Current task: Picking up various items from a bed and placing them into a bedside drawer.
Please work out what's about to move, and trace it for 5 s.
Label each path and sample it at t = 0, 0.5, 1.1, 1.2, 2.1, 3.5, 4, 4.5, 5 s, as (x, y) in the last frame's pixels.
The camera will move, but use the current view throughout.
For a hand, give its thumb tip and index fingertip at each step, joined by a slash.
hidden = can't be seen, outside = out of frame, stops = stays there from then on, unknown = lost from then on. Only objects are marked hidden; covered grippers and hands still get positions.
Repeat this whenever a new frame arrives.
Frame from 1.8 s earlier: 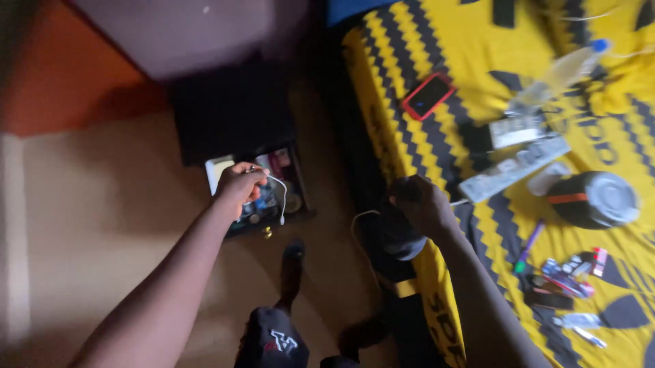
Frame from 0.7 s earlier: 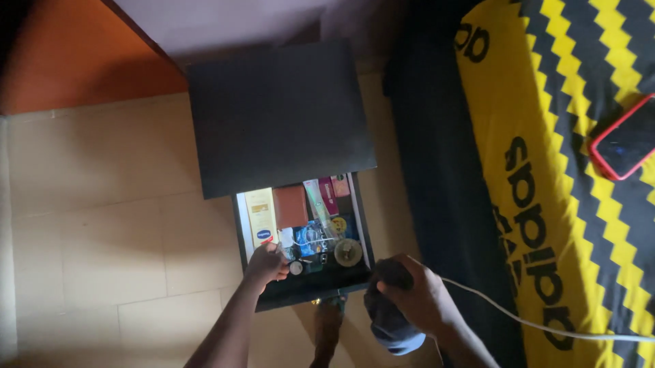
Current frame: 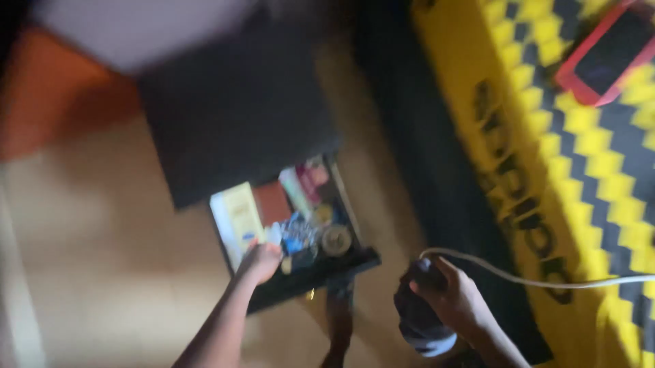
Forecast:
dark cloth: (423, 312) outside outside outside outside outside hidden hidden hidden
left hand: (277, 253)/(277, 261) (412, 146)/(408, 130) outside outside outside outside outside unknown
right hand: (415, 285)/(430, 258) outside outside outside outside outside unknown

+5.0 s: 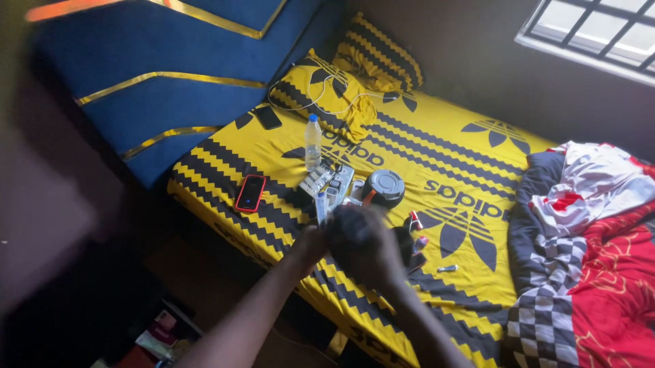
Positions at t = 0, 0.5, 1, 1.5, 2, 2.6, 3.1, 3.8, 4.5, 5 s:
dark cloth: (353, 233) (364, 244) (303, 247) (258, 282) (212, 343) (252, 333) (322, 306) (456, 289) (490, 282) (471, 195)
flat blue and white packet: (321, 209) (321, 219) (290, 264) (139, 345) outside (154, 365) (162, 357) hidden hidden hidden
red and white tube: (356, 232) (335, 225) (306, 272) (175, 353) outside outside hidden hidden hidden hidden
small reddish-brown and black case: (414, 264) (414, 264) (414, 264) (414, 264) (414, 264) (414, 264) (414, 264) (414, 264) (406, 248) (405, 154)
left hand: (331, 221)/(343, 231) (334, 235)/(344, 235) (294, 275)/(299, 281) (153, 340)/(165, 355) outside outside (168, 322)/(161, 320) (362, 244)/(360, 239) (402, 264)/(394, 253) (396, 149)/(402, 162)
right hand: (344, 235)/(351, 211) (359, 224)/(362, 219) (289, 242)/(292, 230) (237, 268)/(242, 252) (198, 334)/(206, 319) (242, 327)/(247, 314) (316, 293)/(323, 279) (451, 275)/(458, 267) (487, 267)/(491, 259) (456, 183)/(467, 165)

